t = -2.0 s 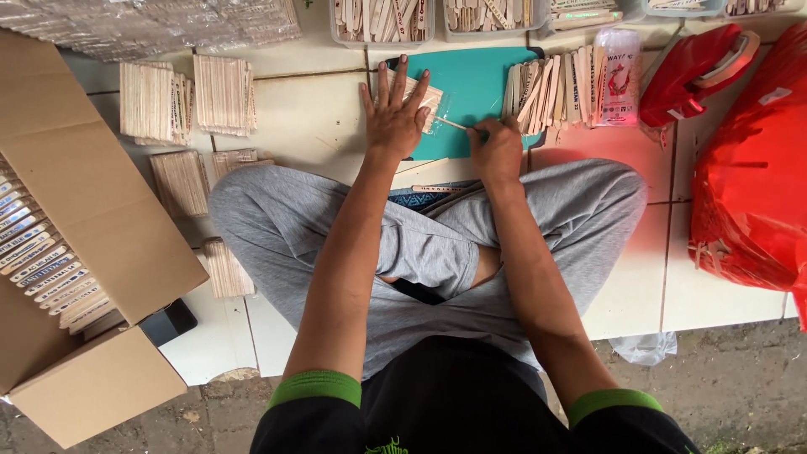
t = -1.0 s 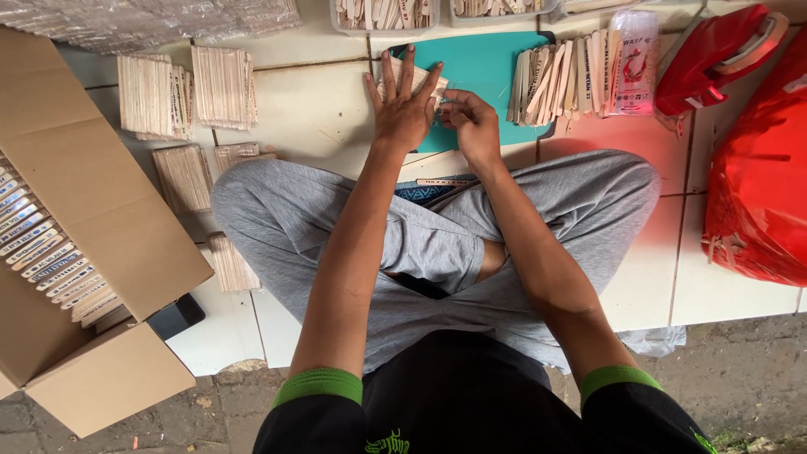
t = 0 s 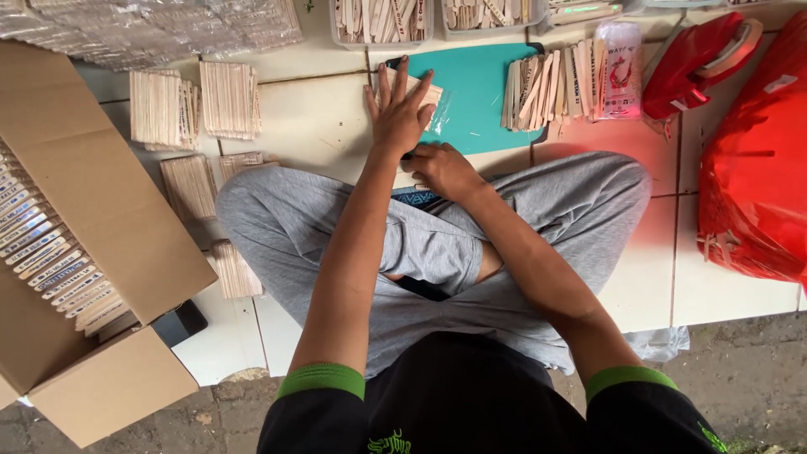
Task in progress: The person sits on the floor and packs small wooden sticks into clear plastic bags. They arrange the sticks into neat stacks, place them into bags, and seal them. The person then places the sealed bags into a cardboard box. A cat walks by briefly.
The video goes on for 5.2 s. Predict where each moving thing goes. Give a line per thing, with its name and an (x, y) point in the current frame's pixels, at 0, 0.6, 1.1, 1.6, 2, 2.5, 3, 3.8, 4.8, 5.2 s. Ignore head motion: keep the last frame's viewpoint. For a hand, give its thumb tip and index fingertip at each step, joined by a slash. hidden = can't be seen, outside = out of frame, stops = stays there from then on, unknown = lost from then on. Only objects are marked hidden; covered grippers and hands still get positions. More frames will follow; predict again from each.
right hand: (417, 175)/(407, 169) (449, 120)/(449, 122) (446, 112)/(446, 115) stops

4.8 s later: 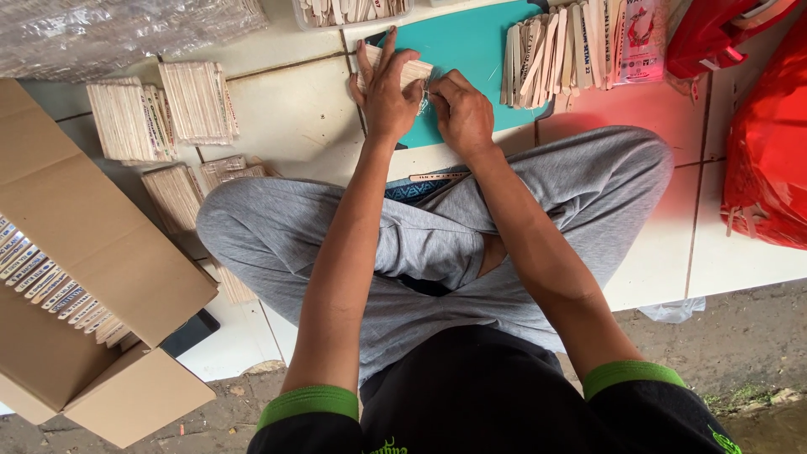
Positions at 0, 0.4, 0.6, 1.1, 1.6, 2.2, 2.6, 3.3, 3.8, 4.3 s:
clear plastic bag of wooden sticks: (406, 72) (407, 73) (406, 71) (408, 82) (405, 78) (404, 71) (401, 71) (415, 78) (416, 123) (413, 135)
left hand: (415, 89)/(418, 63) (416, 87)/(419, 63) (413, 88)/(420, 63) (408, 87)/(421, 66) (413, 87)/(425, 65) (419, 91)/(384, 39) (420, 90)/(384, 42) (397, 80)/(372, 49) (411, 86)/(415, 84) (409, 79)/(415, 83)
right hand: (435, 92)/(432, 95) (434, 89)/(433, 94) (437, 91)/(435, 100) (468, 122)/(465, 127) (434, 103)/(435, 111) (445, 119)/(422, 103) (438, 104)/(425, 105) (470, 89)/(463, 75) (449, 98)/(447, 103) (437, 104)/(440, 115)

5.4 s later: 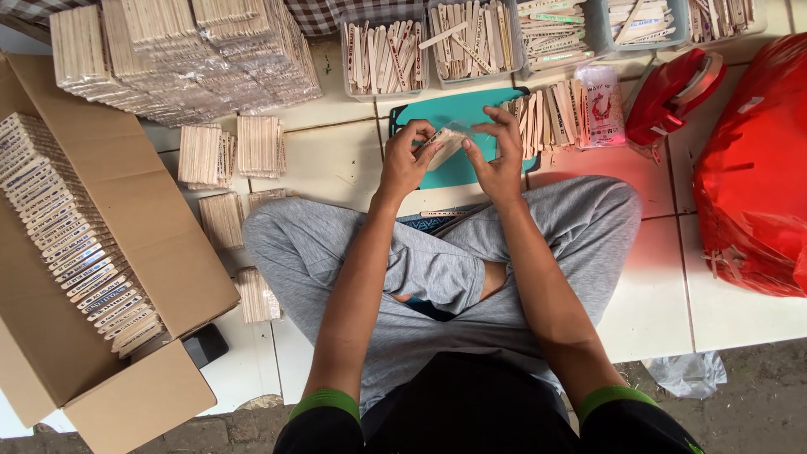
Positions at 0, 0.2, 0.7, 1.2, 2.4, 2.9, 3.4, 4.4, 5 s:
clear plastic bag of wooden sticks: (444, 148) (443, 142) (443, 142) (456, 141) (442, 188) (441, 186) (444, 171) (448, 134) (445, 123)
left hand: (439, 140)/(433, 130) (445, 142)/(443, 138) (447, 139)/(448, 136) (443, 142)/(463, 136) (446, 162)/(462, 153) (445, 161)/(462, 150) (436, 151)/(448, 131) (431, 123)/(434, 110) (427, 117)/(432, 114)
right hand: (464, 138)/(474, 128) (456, 139)/(476, 119) (457, 141)/(467, 136) (473, 135)/(472, 140) (463, 171)/(460, 159) (466, 155)/(467, 146) (492, 133)/(490, 122) (464, 131)/(472, 123) (466, 114)/(465, 112)

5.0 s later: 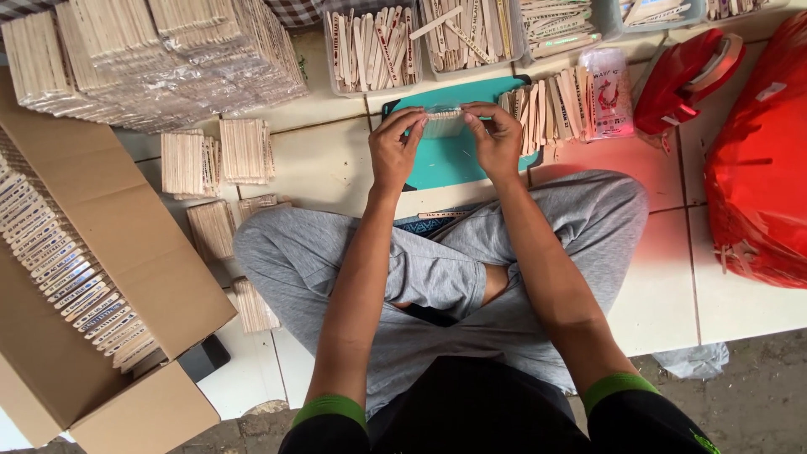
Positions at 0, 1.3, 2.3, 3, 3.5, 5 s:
clear plastic bag of wooden sticks: (443, 122) (444, 134) (444, 140) (443, 145) (442, 154) (442, 169)
left hand: (423, 118)/(428, 114) (426, 128)/(423, 122) (424, 128)/(429, 121) (424, 123)/(433, 121) (420, 123)/(430, 125) (435, 134)/(440, 125)
right hand: (464, 111)/(463, 109) (461, 122)/(466, 120) (462, 125)/(457, 123) (461, 125)/(453, 125) (466, 127)/(452, 135) (452, 141)/(447, 140)

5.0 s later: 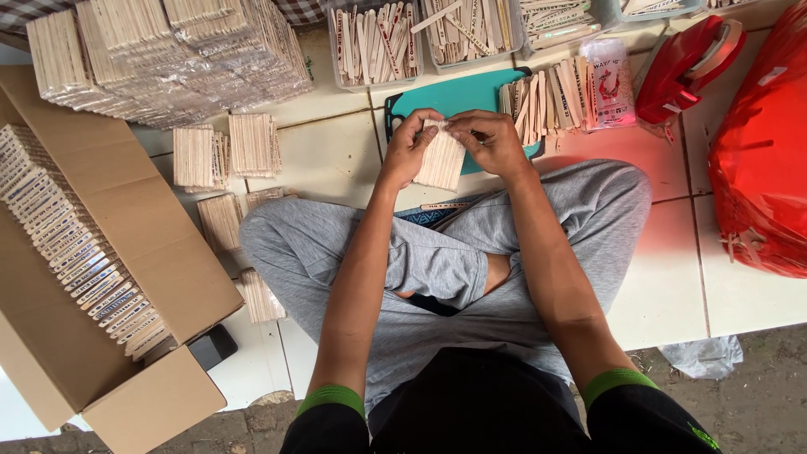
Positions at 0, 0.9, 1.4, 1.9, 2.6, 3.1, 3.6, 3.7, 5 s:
clear plastic bag of wooden sticks: (441, 158) (446, 124) (444, 115) (446, 115) (445, 114) (442, 111) (439, 112) (444, 115) (434, 121)
left hand: (434, 124)/(439, 115) (428, 111)/(425, 112) (421, 109)/(425, 105) (429, 112)/(429, 102) (422, 108)/(436, 110) (422, 116)/(432, 120) (437, 111)/(436, 106) (442, 114)/(439, 107) (430, 103)/(430, 103)
right hand: (450, 129)/(445, 128) (459, 113)/(464, 106) (463, 106)/(464, 105) (464, 106)/(461, 102) (464, 106)/(458, 109) (481, 116)/(454, 110) (465, 99)/(459, 81) (451, 113)/(449, 104) (697, 48)/(694, 44)

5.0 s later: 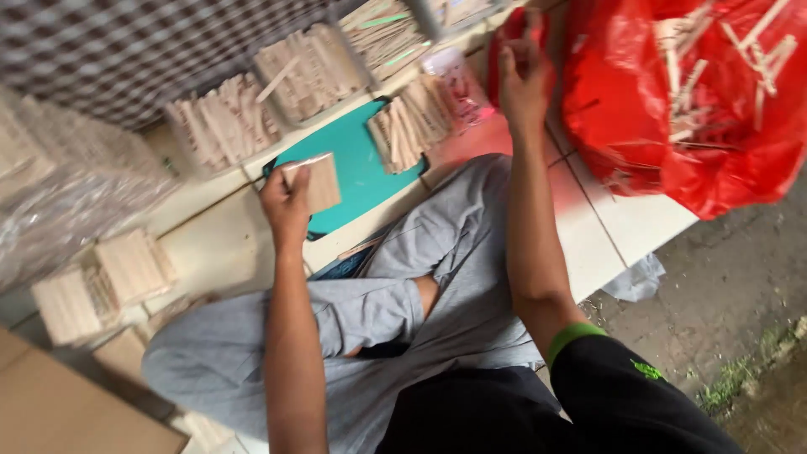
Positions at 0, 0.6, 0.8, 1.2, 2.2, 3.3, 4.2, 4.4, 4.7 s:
clear plastic bag of wooden sticks: (314, 183) (316, 186) (317, 187) (315, 184) (340, 172) (330, 175) (325, 172) (317, 175) (312, 185)
left hand: (303, 169)/(304, 167) (305, 169)/(306, 177) (306, 169)/(307, 177) (303, 169)/(302, 174) (335, 176)/(334, 169) (324, 181)/(328, 163) (325, 176)/(323, 162) (306, 172)/(301, 160) (296, 172)/(287, 164)
right hand: (508, 50)/(504, 47) (530, 70)/(526, 72) (524, 95)/(522, 99) (511, 109)/(506, 122) (349, 170)/(348, 177) (340, 181)/(337, 174) (332, 174)/(344, 167) (328, 181)/(341, 172) (330, 193)/(343, 184)

